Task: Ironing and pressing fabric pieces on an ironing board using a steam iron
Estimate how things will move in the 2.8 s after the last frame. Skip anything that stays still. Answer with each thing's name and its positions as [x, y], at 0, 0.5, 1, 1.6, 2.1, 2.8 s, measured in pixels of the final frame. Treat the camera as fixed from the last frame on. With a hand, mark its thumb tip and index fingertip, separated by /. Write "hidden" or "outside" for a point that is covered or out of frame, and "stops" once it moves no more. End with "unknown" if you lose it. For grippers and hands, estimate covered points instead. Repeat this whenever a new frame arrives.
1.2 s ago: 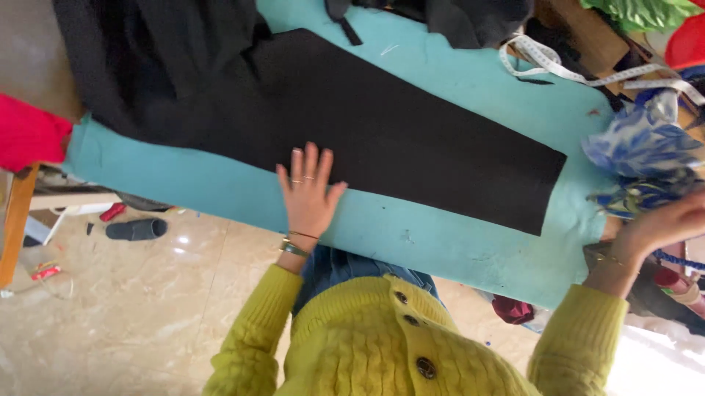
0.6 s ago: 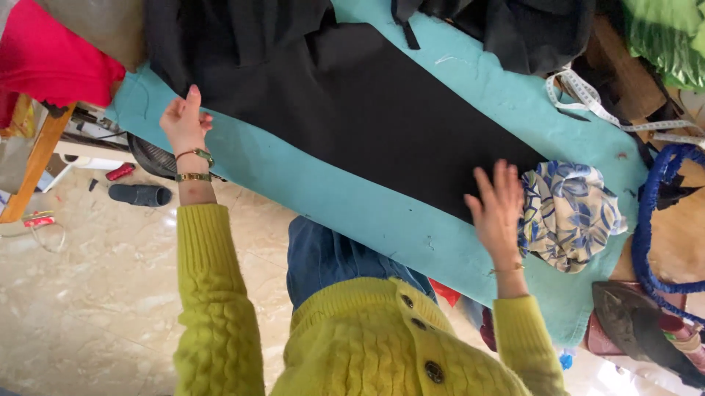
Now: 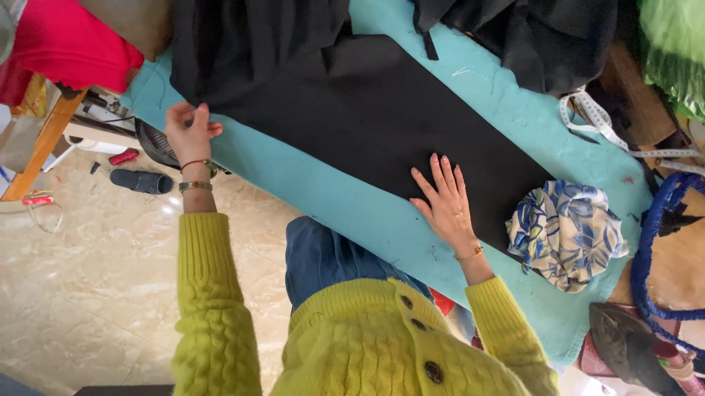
black trouser fabric piece: [358, 112] [356, 112] [355, 112] [354, 115] [346, 120] [343, 122]
left hand: [201, 103]/[190, 108] [220, 89]/[225, 107] [221, 112]/[206, 120] [268, 92]/[256, 76] [249, 90]/[238, 100] [312, 155]/[277, 128]
right hand: [409, 200]/[411, 168] [408, 199]/[410, 168] [409, 199]/[410, 169] [399, 201]/[398, 168] [397, 202]/[396, 172] [358, 66]/[379, 33]

